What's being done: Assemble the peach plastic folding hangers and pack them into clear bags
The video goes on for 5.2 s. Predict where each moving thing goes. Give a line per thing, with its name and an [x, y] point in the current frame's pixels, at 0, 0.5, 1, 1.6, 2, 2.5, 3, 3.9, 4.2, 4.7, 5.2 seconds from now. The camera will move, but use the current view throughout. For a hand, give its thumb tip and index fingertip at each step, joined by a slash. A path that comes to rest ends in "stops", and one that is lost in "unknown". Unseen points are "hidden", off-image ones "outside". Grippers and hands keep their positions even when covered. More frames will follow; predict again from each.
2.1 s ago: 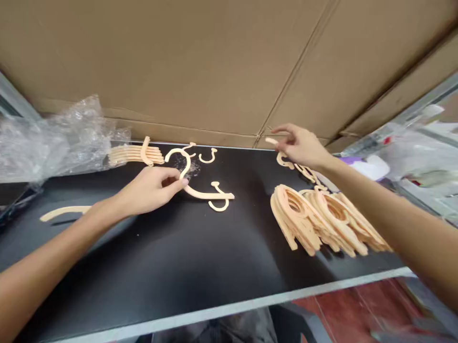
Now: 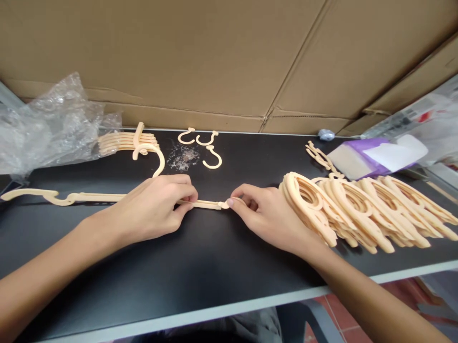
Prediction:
peach folding hanger: [147, 191] [147, 192] [149, 191] [148, 170] [179, 105] [157, 129] [179, 151] [163, 139] [166, 134] [147, 171] [147, 189]
peach notched hanger end piece: [233, 203] [229, 206] [233, 207] [241, 197] [269, 184] [259, 189] [239, 162] [260, 205] [253, 190] [234, 201] [229, 206]
left hand: [190, 200]/[191, 209] [186, 203]/[191, 215] [186, 203]/[189, 218] [196, 191]/[196, 195] [194, 172]/[190, 180] [176, 145]/[172, 140] [198, 168]/[194, 164] [176, 151]/[173, 149] [182, 148]/[186, 156] [212, 206]/[220, 207] [211, 205]/[211, 212]
right hand: [232, 199]/[230, 207] [229, 203]/[228, 210] [228, 206]/[231, 215] [239, 196]/[238, 202] [261, 180]/[260, 184] [254, 191]/[253, 188] [245, 196]/[250, 167] [249, 193]/[254, 182] [247, 192]/[243, 192] [236, 203]/[230, 206] [229, 207]/[227, 210]

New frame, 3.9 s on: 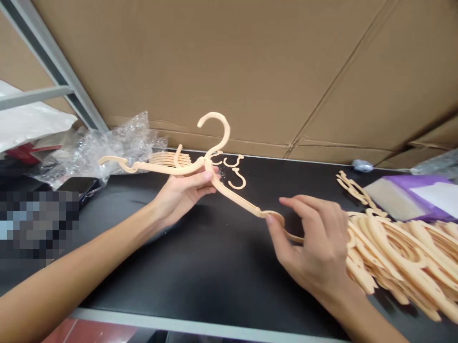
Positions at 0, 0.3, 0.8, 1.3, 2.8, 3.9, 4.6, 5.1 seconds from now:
peach folding hanger: [205, 163] [207, 159] [188, 185] [184, 200] [185, 195] [187, 201] [182, 206] [186, 206]
peach notched hanger end piece: [283, 229] [276, 213] [257, 221] [251, 226] [250, 226] [264, 230] [249, 229] [248, 232]
left hand: [214, 173]/[211, 170] [219, 171]/[220, 177] [237, 223]/[244, 224] [235, 222]/[234, 228] [239, 222]/[234, 227] [235, 225]/[236, 233] [235, 227]/[238, 235] [237, 227]/[239, 237]
right hand: [272, 215]/[278, 206] [271, 214]/[267, 214] [259, 224]/[253, 225] [252, 227]/[249, 229] [254, 224]/[251, 230] [263, 232]/[258, 229] [253, 229]/[244, 234] [252, 232]/[246, 241]

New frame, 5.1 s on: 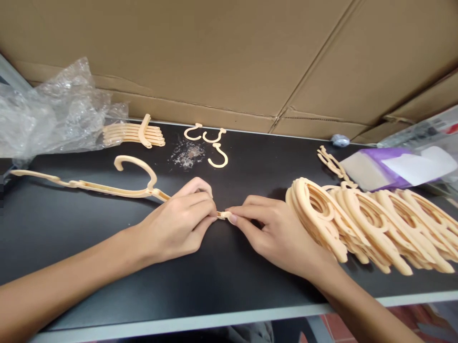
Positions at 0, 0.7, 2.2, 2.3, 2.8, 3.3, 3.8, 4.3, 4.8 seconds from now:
peach folding hanger: [152, 192] [153, 192] [126, 120] [126, 122] [205, 173] [219, 156] [210, 161] [212, 198] [208, 202]
peach notched hanger end piece: [228, 215] [227, 214] [266, 160] [267, 157] hidden hidden hidden hidden hidden
left hand: [216, 212]/[218, 223] [216, 212]/[218, 223] [184, 145]/[182, 149] [185, 148]/[182, 150] [225, 206]/[225, 211] [191, 173]/[190, 153] [176, 126]/[179, 147] [211, 191]/[208, 155] [209, 225]/[216, 188]
right hand: [233, 215]/[226, 225] [245, 219]/[235, 225] [255, 199]/[250, 189] [249, 198]/[244, 190] [228, 211]/[219, 205] [243, 195]/[236, 196] [239, 199]/[228, 196] [221, 217]/[218, 204] [219, 223]/[220, 198]

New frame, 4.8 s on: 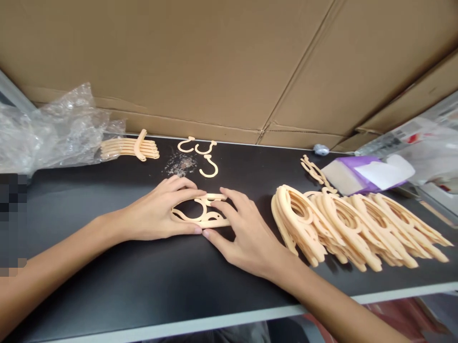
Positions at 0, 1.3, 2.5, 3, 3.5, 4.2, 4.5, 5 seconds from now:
peach folding hanger: [200, 211] [249, 261] [251, 254] [251, 254] [251, 254] [258, 235] stops
left hand: [201, 232]/[207, 197] [201, 203]/[202, 195] [201, 208]/[204, 198] [199, 208]/[204, 198] [200, 210]/[203, 198] [162, 166]/[165, 161] [187, 187]/[191, 174] [199, 184]/[206, 174]
right hand: [210, 230]/[211, 206] [256, 283]/[262, 256] [277, 204]/[276, 187] [269, 207]/[273, 186] [261, 206]/[266, 185] [253, 220]/[248, 205] [308, 169]/[309, 172] [308, 179]/[311, 179]

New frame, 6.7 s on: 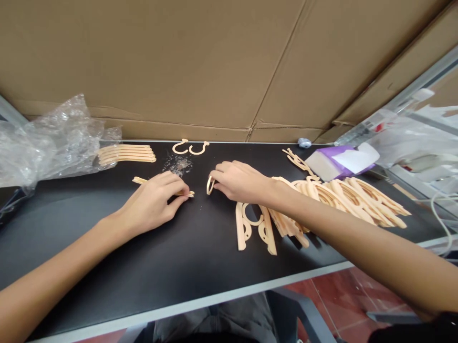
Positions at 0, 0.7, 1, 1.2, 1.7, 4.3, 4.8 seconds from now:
peach hanger arm: [163, 188] [168, 197] [171, 196] [171, 197] [171, 194] [167, 188] [168, 187]
left hand: [189, 194]/[187, 198] [194, 199]/[192, 205] [195, 202]/[195, 208] [195, 202]/[195, 208] [196, 202]/[195, 208] [191, 198]/[192, 200] [191, 198]/[192, 201]
right hand: [217, 183]/[217, 183] [207, 197]/[207, 193] [202, 196]/[206, 182] [202, 197]/[206, 182] [202, 197]/[207, 187] unknown

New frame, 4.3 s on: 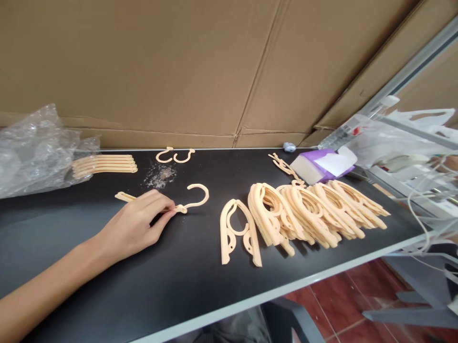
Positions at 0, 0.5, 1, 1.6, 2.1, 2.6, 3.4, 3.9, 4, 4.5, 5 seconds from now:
peach hanger hook: [195, 197] [195, 197] [182, 187] [183, 186] [180, 194] [179, 192] [179, 192] [179, 191] [179, 191] [176, 181] [168, 175]
peach hanger arm: [145, 202] [146, 201] [132, 198] [135, 199] [129, 199] [128, 200] [128, 200] [129, 202] [129, 202] [133, 205] [136, 208]
peach hanger hook: [184, 157] [184, 157] [184, 157] [184, 157] [188, 166] stops
peach notched hanger end piece: hidden hidden hidden hidden hidden [275, 160] [263, 153] [260, 146] [260, 146] [201, 176] [163, 184]
left hand: [172, 211]/[174, 213] [172, 211]/[174, 214] [165, 200]/[159, 204] [167, 201]/[171, 198] [166, 200]/[168, 200] [165, 199]/[168, 200] [166, 201]/[169, 200] [166, 201]/[168, 201] [167, 201]/[169, 201] [166, 200]/[169, 200] [169, 198]/[168, 199]

